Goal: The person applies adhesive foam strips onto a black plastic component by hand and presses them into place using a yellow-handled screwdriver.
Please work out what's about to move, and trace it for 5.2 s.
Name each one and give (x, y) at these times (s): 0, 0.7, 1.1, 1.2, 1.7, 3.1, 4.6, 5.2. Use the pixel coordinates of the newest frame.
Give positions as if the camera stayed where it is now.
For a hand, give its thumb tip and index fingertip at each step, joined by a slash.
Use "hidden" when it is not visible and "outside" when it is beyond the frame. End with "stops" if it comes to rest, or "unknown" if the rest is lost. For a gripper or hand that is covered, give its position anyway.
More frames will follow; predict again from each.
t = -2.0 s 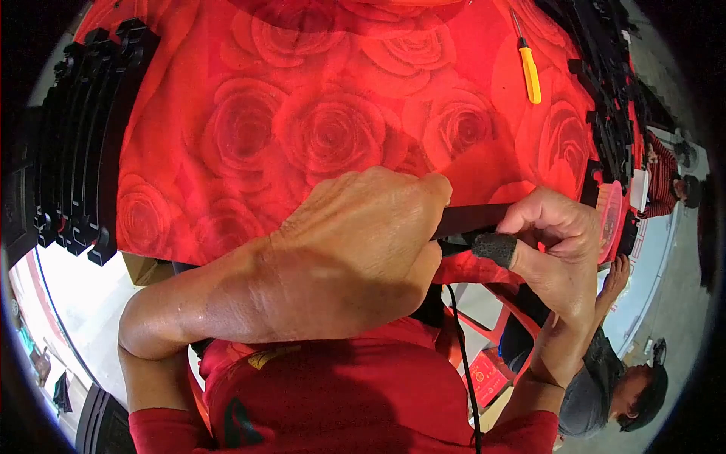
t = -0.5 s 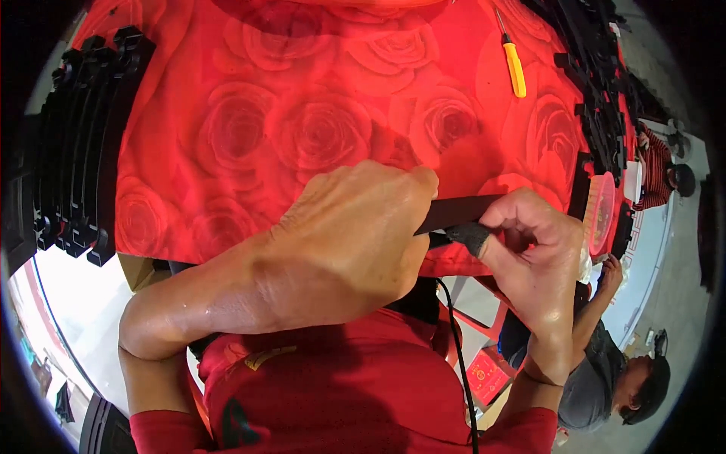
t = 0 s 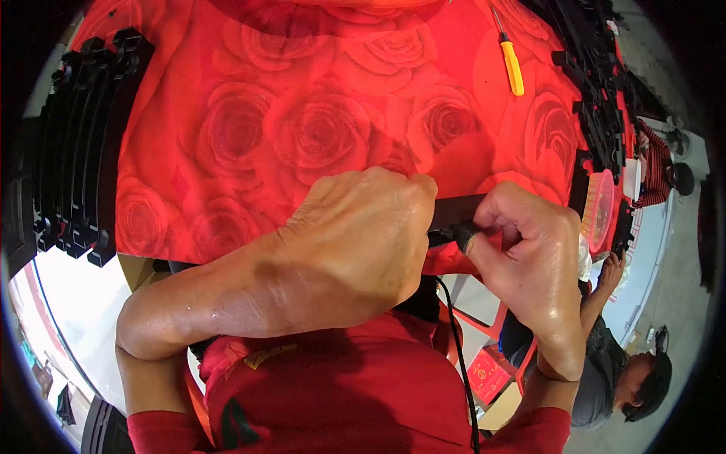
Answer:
long black plastic component: (448, 213) (445, 213) (448, 213) (450, 215) (448, 216) (463, 208) stops
left hand: (403, 237)/(403, 219) (403, 235)/(404, 219) (404, 239)/(408, 219) (403, 238)/(408, 217) (399, 241)/(409, 215) (422, 232)/(428, 204) (428, 222)/(415, 215) (422, 227)/(426, 211)
right hand: (480, 228)/(494, 227) (472, 238)/(489, 227) (479, 234)/(494, 226) (479, 234)/(495, 228) (470, 242)/(486, 232) (501, 235)/(504, 218) (498, 233)/(507, 218) (492, 241)/(501, 220)

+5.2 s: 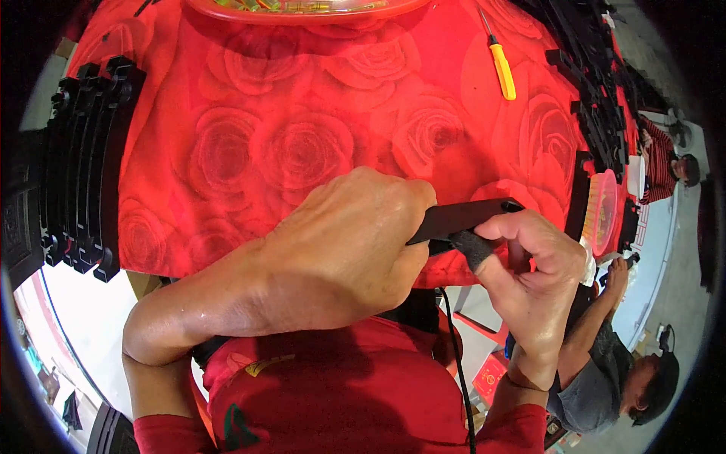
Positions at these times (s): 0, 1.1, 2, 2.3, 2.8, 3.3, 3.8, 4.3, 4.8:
left hand: (403, 242)/(408, 226) (399, 245)/(407, 230) (405, 252)/(416, 228) (403, 252)/(414, 226) (400, 259)/(421, 221) (403, 246)/(407, 225) (396, 245)/(406, 216) (403, 241)/(399, 225) (403, 233)/(408, 216)

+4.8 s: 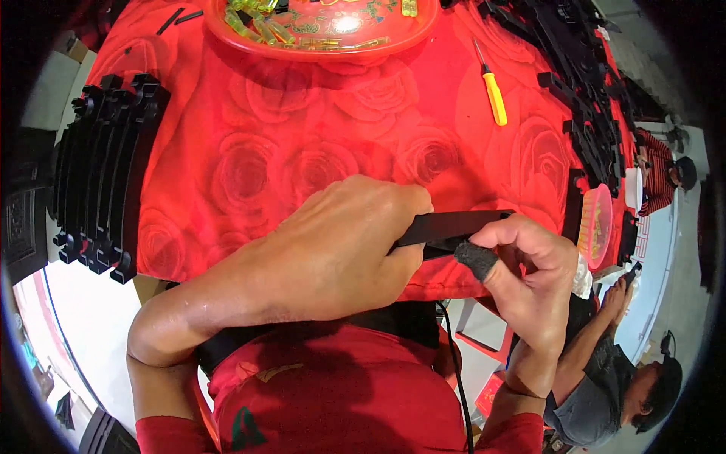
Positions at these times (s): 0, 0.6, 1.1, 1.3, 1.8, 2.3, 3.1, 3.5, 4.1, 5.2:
long black plastic component: (436, 228) (433, 229) (436, 239) (432, 239) (438, 242) (441, 243) (444, 240) (439, 234) (411, 231) (403, 221)
left hand: (403, 247)/(407, 233) (391, 247)/(397, 233) (400, 251)/(410, 239) (398, 255)/(405, 241) (404, 260)/(409, 242) (403, 264)/(409, 243) (408, 259)/(411, 239) (403, 252)/(403, 237) (369, 251)/(372, 236) (359, 248)/(364, 220)
right hand: (467, 255)/(477, 245) (466, 256)/(477, 243) (472, 254)/(485, 250) (470, 253)/(485, 250) (463, 258)/(478, 252) (471, 261)/(480, 254) (464, 256)/(480, 254) (475, 261)/(481, 244) (458, 261)/(464, 241) (438, 232)/(434, 224)

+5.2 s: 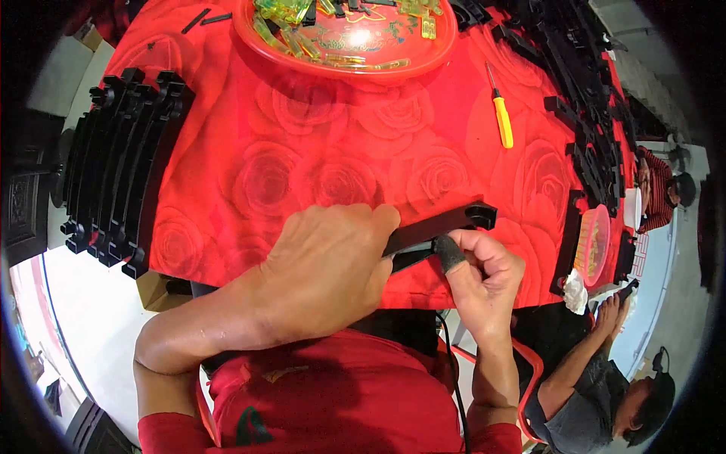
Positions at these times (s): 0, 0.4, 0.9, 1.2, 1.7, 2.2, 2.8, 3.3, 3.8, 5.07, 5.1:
long black plastic component: (413, 236) (398, 233) (389, 255) (403, 239) (405, 247) (401, 248) (402, 266) (399, 264) (401, 262) (408, 261) (408, 261)
left hand: (371, 259)/(377, 233) (356, 255)/(363, 227) (352, 272)/(359, 237) (363, 262)/(375, 235) (368, 292)/(389, 279) (353, 296)/(380, 272) (349, 300)/(384, 279) (360, 305)/(385, 285) (361, 307)/(388, 281) (361, 308)/(397, 281) (361, 307)/(397, 280)
right hand: (444, 248)/(441, 240) (437, 263)/(435, 238) (422, 287)/(420, 263) (418, 274)/(415, 251) (421, 273)/(419, 260) (424, 275)/(422, 262) (432, 291)/(428, 265) (428, 293)/(421, 269) (423, 286)/(421, 271) (463, 284)/(465, 253) (463, 277)/(463, 245)

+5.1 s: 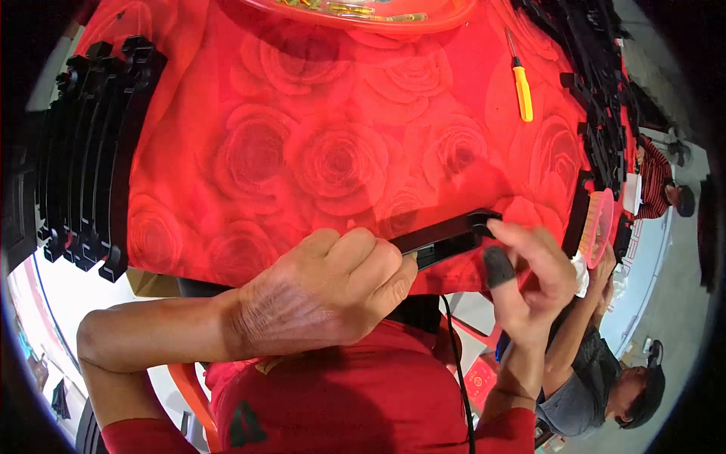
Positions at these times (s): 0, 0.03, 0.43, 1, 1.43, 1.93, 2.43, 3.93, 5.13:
long black plastic component: (420, 241) (420, 241) (413, 245) (415, 244) (420, 255) (432, 273) (441, 268) (440, 223) (421, 200)
left hand: (367, 293)/(407, 264) (367, 293)/(407, 263) (370, 297)/(411, 263) (368, 292)/(412, 263) (368, 292)/(401, 272) (393, 296)/(391, 266) (399, 289)/(409, 264) (407, 243)/(390, 226) (422, 217)/(390, 217)
right hand: (479, 267)/(482, 234) (478, 260)/(481, 225) (465, 255)/(450, 226) (462, 250)/(447, 229) (458, 269)/(450, 247) (484, 288)/(480, 265) (492, 287)/(492, 261) (445, 255)/(451, 242) (565, 356)/(557, 337)

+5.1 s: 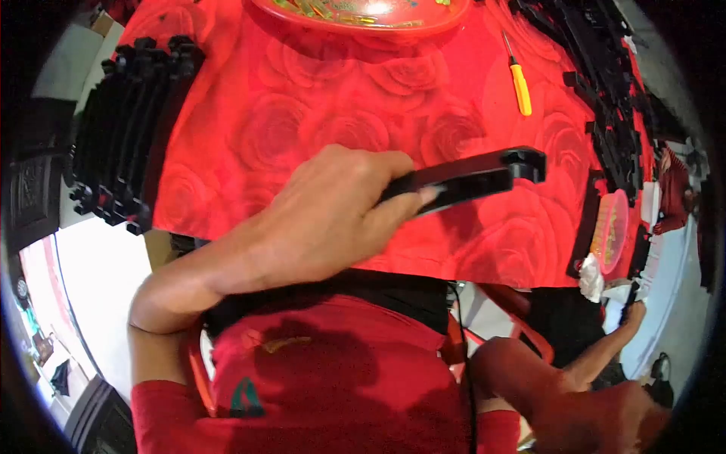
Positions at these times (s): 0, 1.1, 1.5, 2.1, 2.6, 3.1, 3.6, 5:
long black plastic component: (427, 182) (444, 206) (447, 204) (450, 206) (442, 207) (447, 208) (447, 209) (445, 237)
left hand: (426, 196)/(399, 197) (405, 226)/(415, 197) (406, 234)/(420, 217) (398, 247)/(427, 228) (394, 249)/(423, 227) (395, 252)/(429, 226) (394, 248)/(422, 228) (396, 268)/(425, 254)
right hand: (570, 348)/(562, 327) (460, 232)/(458, 219) (463, 238)/(462, 224) (463, 240)/(464, 224) (475, 238)/(459, 217) (497, 230)/(495, 201) (481, 223)/(471, 196) (471, 257)/(468, 237)

